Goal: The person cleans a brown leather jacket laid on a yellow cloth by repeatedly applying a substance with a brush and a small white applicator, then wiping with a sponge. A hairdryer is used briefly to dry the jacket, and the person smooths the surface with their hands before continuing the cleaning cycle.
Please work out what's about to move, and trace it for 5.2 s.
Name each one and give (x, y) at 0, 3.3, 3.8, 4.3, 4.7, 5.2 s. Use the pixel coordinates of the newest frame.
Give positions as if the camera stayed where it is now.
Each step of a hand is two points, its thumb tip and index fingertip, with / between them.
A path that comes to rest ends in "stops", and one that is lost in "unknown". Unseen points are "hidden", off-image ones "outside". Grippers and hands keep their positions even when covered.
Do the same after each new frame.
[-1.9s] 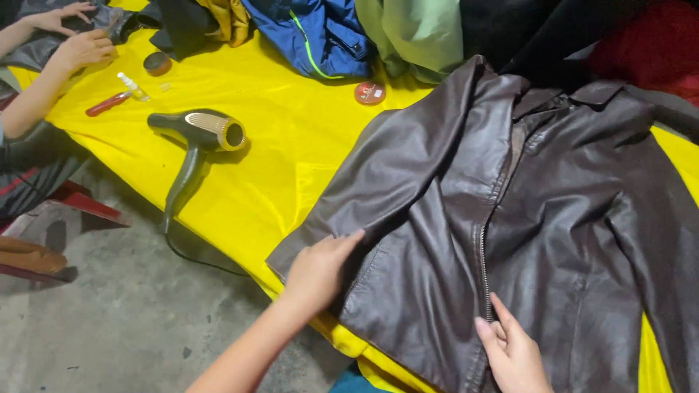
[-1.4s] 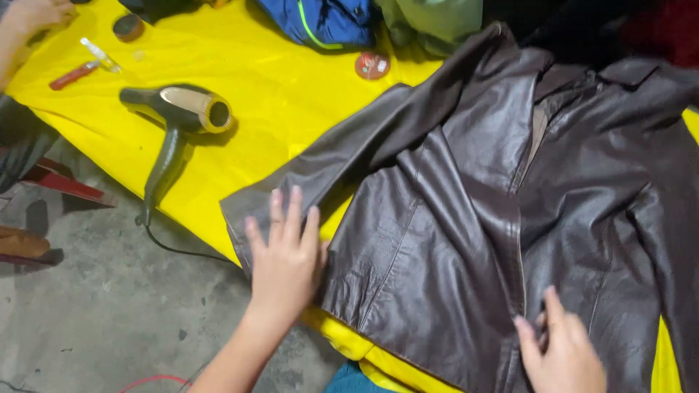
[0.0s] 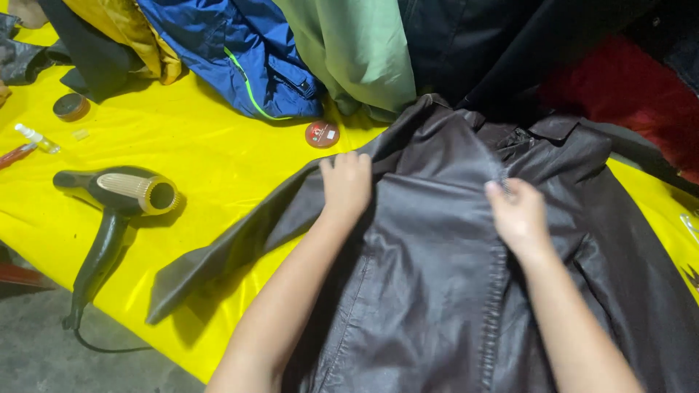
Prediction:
brown leather jacket: (481, 257) (453, 260) (481, 277) (479, 268) (483, 280) (480, 288)
right hand: (486, 186)/(500, 186) outside outside outside outside outside

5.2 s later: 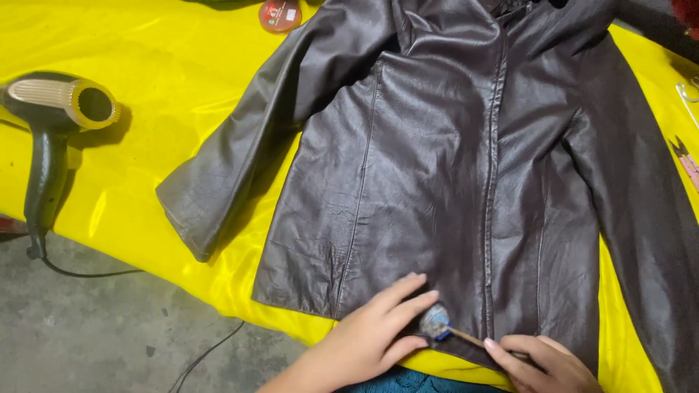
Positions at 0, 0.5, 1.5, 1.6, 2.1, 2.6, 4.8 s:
brown leather jacket: (459, 164) (459, 164) (465, 165) (461, 166) (462, 171) (463, 167) (470, 150)
blue-headed brush with wooden handle: (453, 332) (449, 334) (473, 336) (512, 346) (335, 308) (472, 339) outside
left hand: (421, 339)/(431, 292) (432, 350)/(443, 317) (301, 267)/(270, 253) (300, 265)/(270, 253) (267, 251)/(258, 241) (279, 246)/(269, 240) unknown
right hand: (512, 366)/(490, 344) (500, 361)/(474, 338) (477, 372)/(475, 346) (512, 379)/(511, 359) (357, 349)/(343, 318) (474, 378)/(476, 351) outside

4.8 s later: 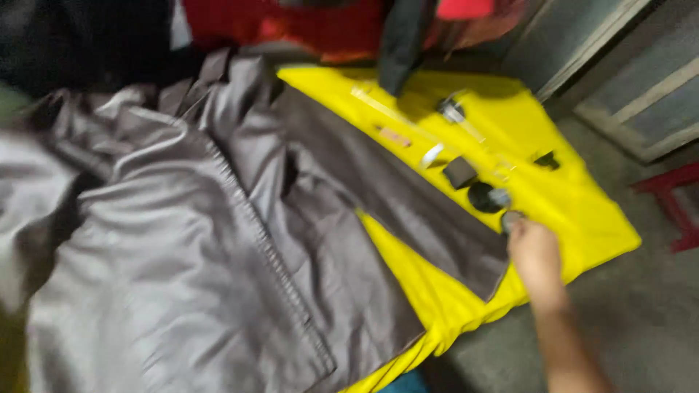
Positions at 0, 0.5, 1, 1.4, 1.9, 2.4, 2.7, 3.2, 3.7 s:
brown leather jacket: (224, 229) (224, 229) (241, 241) (229, 238) (229, 239) (230, 246) (226, 243) (230, 245) (231, 251)
blue-headed brush with wooden handle: (507, 209) (499, 203) (437, 233) outside (392, 322) outside (315, 354) outside (357, 367)
right hand: (517, 225)/(514, 230) (509, 215)/(505, 213) (456, 266)/(451, 248) outside (409, 365)/(393, 352) outside (334, 375)/(314, 366) outside (377, 390)/(360, 375)

